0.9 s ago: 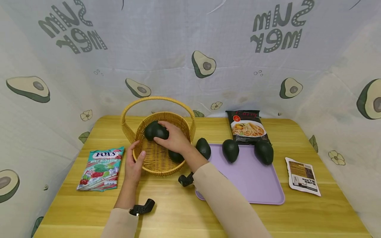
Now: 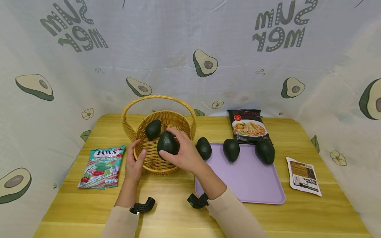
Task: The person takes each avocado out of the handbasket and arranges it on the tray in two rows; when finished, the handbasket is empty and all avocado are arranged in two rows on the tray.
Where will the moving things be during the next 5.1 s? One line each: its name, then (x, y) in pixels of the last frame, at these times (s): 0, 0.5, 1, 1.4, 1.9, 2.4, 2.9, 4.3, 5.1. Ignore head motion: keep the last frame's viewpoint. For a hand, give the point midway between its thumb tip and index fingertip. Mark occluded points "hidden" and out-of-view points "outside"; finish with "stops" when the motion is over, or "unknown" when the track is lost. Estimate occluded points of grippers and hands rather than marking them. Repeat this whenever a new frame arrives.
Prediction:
dark green avocado: (168, 144) (181, 151) (195, 159) (200, 168) (203, 177) (205, 183) (205, 185) (206, 186) (212, 191)
right hand: (169, 141) (185, 148) (197, 155) (201, 164) (204, 173) (206, 179) (206, 181) (209, 181) (210, 170)

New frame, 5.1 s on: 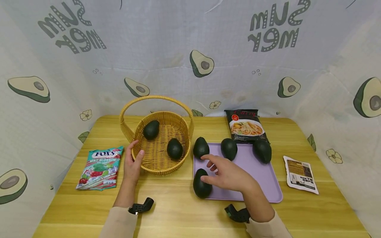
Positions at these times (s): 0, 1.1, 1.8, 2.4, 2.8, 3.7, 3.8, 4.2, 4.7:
dark green avocado: (174, 149) (172, 148) (167, 149) (164, 149) (167, 144) (215, 154) (220, 158) (233, 173) (224, 181)
right hand: (207, 169) (170, 147) (171, 149) (168, 149) (171, 144) (223, 154) (228, 158) (240, 173) (230, 179)

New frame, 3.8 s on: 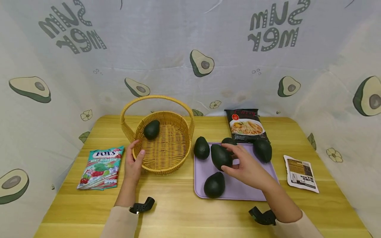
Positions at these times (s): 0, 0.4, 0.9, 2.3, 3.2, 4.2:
dark green avocado: (221, 157) (233, 172) (224, 181) (234, 179) (239, 182) (237, 184)
right hand: (229, 157) (240, 172) (230, 179) (240, 178) (242, 181) (238, 180)

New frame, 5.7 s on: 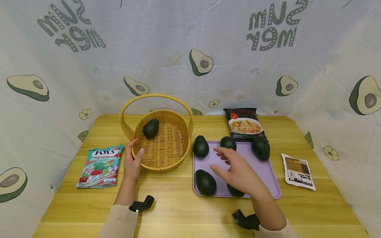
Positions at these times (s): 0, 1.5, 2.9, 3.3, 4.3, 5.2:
dark green avocado: (151, 129) (151, 128) (149, 129) (149, 128) (150, 123) (160, 131)
right hand: (219, 159) (158, 127) (154, 126) (154, 126) (155, 120) (166, 127)

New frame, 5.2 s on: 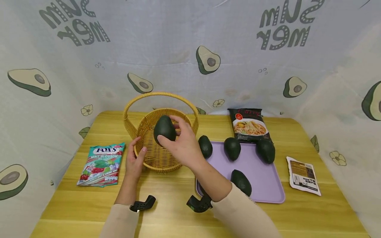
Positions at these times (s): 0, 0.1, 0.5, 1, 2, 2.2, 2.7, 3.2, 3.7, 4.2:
dark green avocado: (164, 131) (169, 132) (201, 139) (225, 146) (270, 177) (273, 182) (278, 186) (279, 188) (279, 187) (277, 185)
right hand: (171, 127) (176, 129) (207, 135) (232, 143) (277, 173) (279, 177) (284, 182) (287, 183) (286, 181) (275, 174)

